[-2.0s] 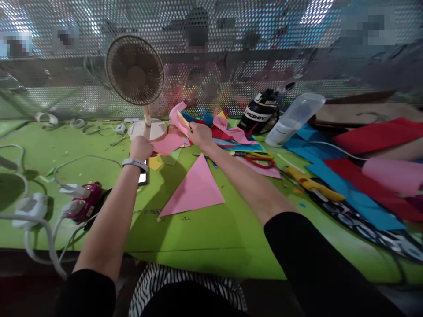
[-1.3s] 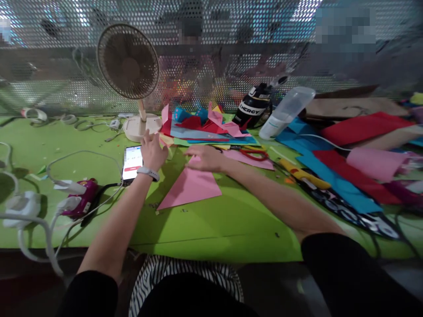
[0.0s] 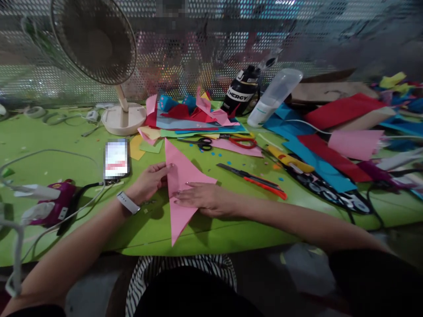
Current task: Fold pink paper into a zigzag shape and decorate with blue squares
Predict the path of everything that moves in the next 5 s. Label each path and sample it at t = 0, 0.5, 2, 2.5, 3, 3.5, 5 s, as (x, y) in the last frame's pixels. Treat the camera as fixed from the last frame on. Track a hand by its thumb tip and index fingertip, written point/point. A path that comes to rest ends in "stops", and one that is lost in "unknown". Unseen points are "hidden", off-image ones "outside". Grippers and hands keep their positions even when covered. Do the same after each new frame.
left hand: (177, 165)/(176, 169) (168, 160)/(169, 163) (175, 172)/(177, 163) (176, 173)/(178, 168) (177, 173)/(178, 169) (170, 167)/(170, 172) (184, 206)/(190, 199)
right hand: (194, 208)/(173, 205) (201, 192)/(181, 188) (208, 179)/(192, 175) (201, 192)/(184, 189) (202, 192)/(185, 190) (209, 180)/(190, 180) (204, 199)/(197, 199)

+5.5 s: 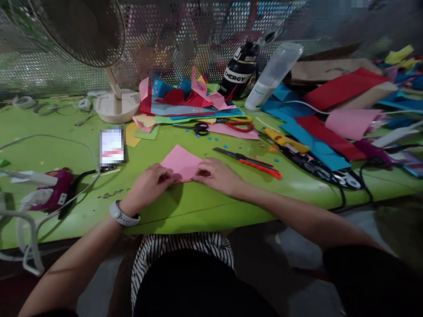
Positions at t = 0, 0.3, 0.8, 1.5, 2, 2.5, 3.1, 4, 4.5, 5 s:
left hand: (178, 178)/(172, 184) (159, 177)/(158, 181) (206, 208)/(190, 170) (205, 208)/(192, 171) (202, 205)/(194, 172) (200, 205)/(189, 173) (202, 207)/(190, 173) (184, 209)/(182, 174) (166, 213)/(162, 175) (187, 210)/(180, 170)
right hand: (191, 178)/(196, 178) (192, 177)/(197, 178) (192, 177)/(197, 180) (198, 176)/(203, 177) (217, 168)/(225, 173) (195, 217)/(188, 177) unknown

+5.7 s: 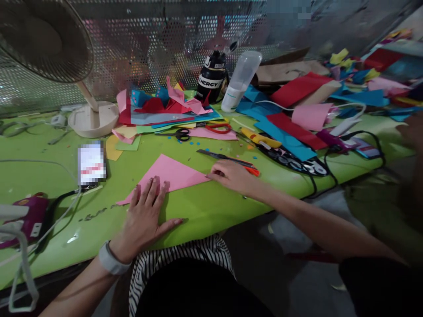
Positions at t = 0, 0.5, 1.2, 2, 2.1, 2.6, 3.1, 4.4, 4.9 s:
left hand: (180, 221)/(170, 182) (178, 219)/(168, 183) (145, 229)/(132, 192) (158, 198)/(163, 194) (157, 200)/(162, 196) (158, 197)/(161, 195) (163, 189)/(165, 187) (179, 205)/(172, 179) (177, 204)/(171, 180)
right hand: (205, 174)/(212, 177) (175, 223)/(168, 187) (212, 197)/(208, 173) (187, 190)/(183, 189) (187, 190)/(185, 190) (183, 187)/(184, 187) (182, 183)/(181, 184) (180, 177)/(187, 179) (178, 178)/(188, 179)

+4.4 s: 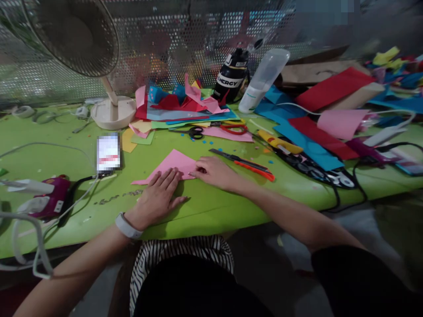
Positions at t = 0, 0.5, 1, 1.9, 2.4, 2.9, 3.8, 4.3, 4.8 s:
right hand: (190, 173)/(196, 175) (188, 174)/(198, 176) (174, 184)/(168, 168) (185, 178)/(191, 178) (189, 173)/(199, 176) (208, 166)/(218, 171) (183, 205)/(180, 173) (184, 208)/(180, 177) (183, 209)/(181, 177)

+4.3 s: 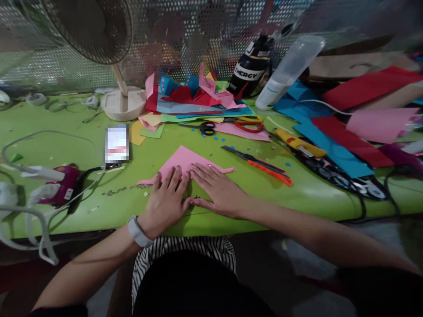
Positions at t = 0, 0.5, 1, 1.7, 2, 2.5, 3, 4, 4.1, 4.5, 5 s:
left hand: (192, 197)/(188, 173) (191, 198)/(184, 172) (192, 197)/(184, 171) (183, 212)/(163, 175) (173, 212)/(153, 177) (212, 200)/(196, 165) (218, 213)/(192, 171) (187, 178)/(186, 170) (185, 173)/(184, 168) (179, 174)/(177, 175) (167, 177)/(158, 185)
right hand: (191, 204)/(188, 172) (191, 205)/(189, 172) (191, 204)/(188, 171) (212, 201)/(211, 165) (215, 199)/(215, 164) (215, 197)/(214, 165) (215, 196)/(214, 168) (207, 174)/(211, 172) (199, 176)/(205, 176) (197, 178)/(205, 176) (196, 179)/(206, 175)

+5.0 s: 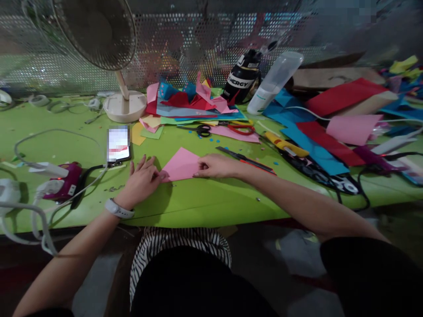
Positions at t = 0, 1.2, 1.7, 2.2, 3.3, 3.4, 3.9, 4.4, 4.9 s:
pink paper triangle: (182, 165) (180, 164) (174, 165) (173, 166) (180, 165) (180, 165) (184, 167) (182, 169) (182, 161)
left hand: (167, 174)/(157, 182) (207, 202)/(186, 172) (206, 205)/(191, 174) (202, 205)/(186, 177) (197, 206)/(175, 175) (194, 207)/(172, 176) (179, 207)/(162, 180) (177, 200)/(163, 177) (190, 191)/(187, 192)
right hand: (193, 177)/(202, 173) (192, 178)/(201, 175) (174, 176)/(167, 161) (173, 179)/(167, 160) (185, 163)/(183, 150) (187, 163)/(186, 149) (206, 160)/(207, 148) (203, 181)/(194, 179) (196, 175)/(196, 173)

